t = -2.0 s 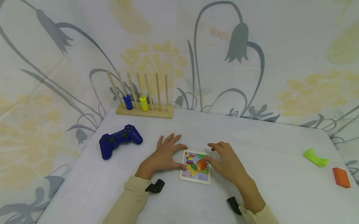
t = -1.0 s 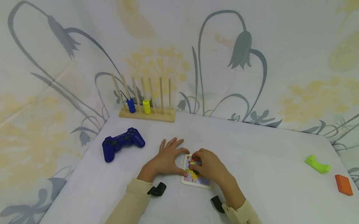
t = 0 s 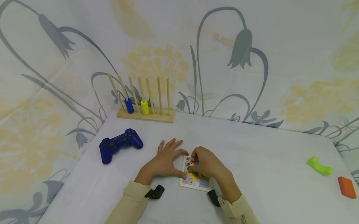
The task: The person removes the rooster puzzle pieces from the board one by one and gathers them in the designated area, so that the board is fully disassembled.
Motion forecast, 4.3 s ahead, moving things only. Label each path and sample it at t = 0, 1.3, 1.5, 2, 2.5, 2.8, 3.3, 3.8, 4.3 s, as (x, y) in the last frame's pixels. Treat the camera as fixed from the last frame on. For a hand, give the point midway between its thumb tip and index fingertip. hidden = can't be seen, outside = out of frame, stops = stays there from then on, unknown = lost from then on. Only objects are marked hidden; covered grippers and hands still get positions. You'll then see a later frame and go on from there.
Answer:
rooster head puzzle piece: (190, 162) (190, 161) (192, 159) (202, 147) (209, 141) (211, 138) (212, 134) stops
right hand: (191, 164) (193, 162) (194, 160) (203, 147) (212, 140) (213, 138) (214, 134) stops

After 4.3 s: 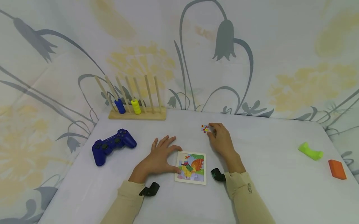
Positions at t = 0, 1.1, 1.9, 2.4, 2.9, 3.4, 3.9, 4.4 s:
blue sky puzzle piece: (191, 157) (191, 157) (192, 157) (192, 158) (191, 159) (179, 161) stops
right hand: (209, 128) (195, 160) (194, 162) (194, 161) (192, 160) (192, 161) (184, 163) (185, 163)

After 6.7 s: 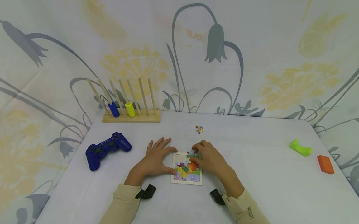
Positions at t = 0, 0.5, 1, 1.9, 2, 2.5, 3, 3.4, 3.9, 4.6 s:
blue sky puzzle piece: (192, 154) (194, 152) (187, 150) (187, 148) (189, 148) (190, 147) (191, 147) (192, 148) (194, 146) (207, 141)
right hand: (193, 155) (194, 154) (193, 154) (192, 152) (193, 152) (192, 150) (193, 146) (193, 147) (196, 147) (209, 141)

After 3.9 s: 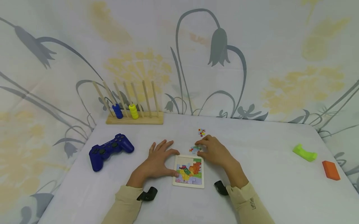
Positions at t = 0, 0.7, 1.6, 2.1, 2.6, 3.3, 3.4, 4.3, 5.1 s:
blue sky puzzle piece: (196, 149) (209, 143) (211, 132) stops
right hand: (198, 149) (211, 144) (215, 133) (216, 134) (212, 151) (199, 167) (199, 166) (199, 166) (200, 163)

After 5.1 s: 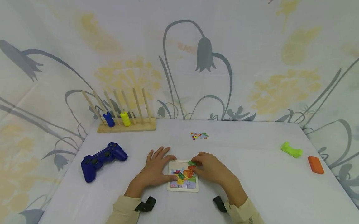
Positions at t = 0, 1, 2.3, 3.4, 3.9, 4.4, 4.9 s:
green and orange tail puzzle piece: (192, 165) (213, 142) (212, 137) stops
right hand: (193, 166) (215, 140) (215, 134) (183, 165) (178, 174) stops

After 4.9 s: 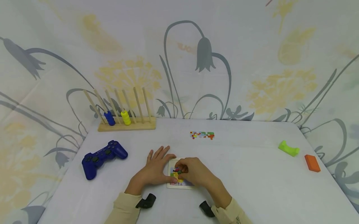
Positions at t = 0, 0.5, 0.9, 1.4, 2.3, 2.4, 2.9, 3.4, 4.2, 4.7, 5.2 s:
rooster chest puzzle piece: (177, 170) (177, 172) (180, 163) (193, 148) (194, 143) stops
right hand: (179, 172) (178, 172) (181, 164) (196, 148) (198, 145) (198, 144) (198, 142) (198, 142) (198, 150) (190, 174) (188, 173)

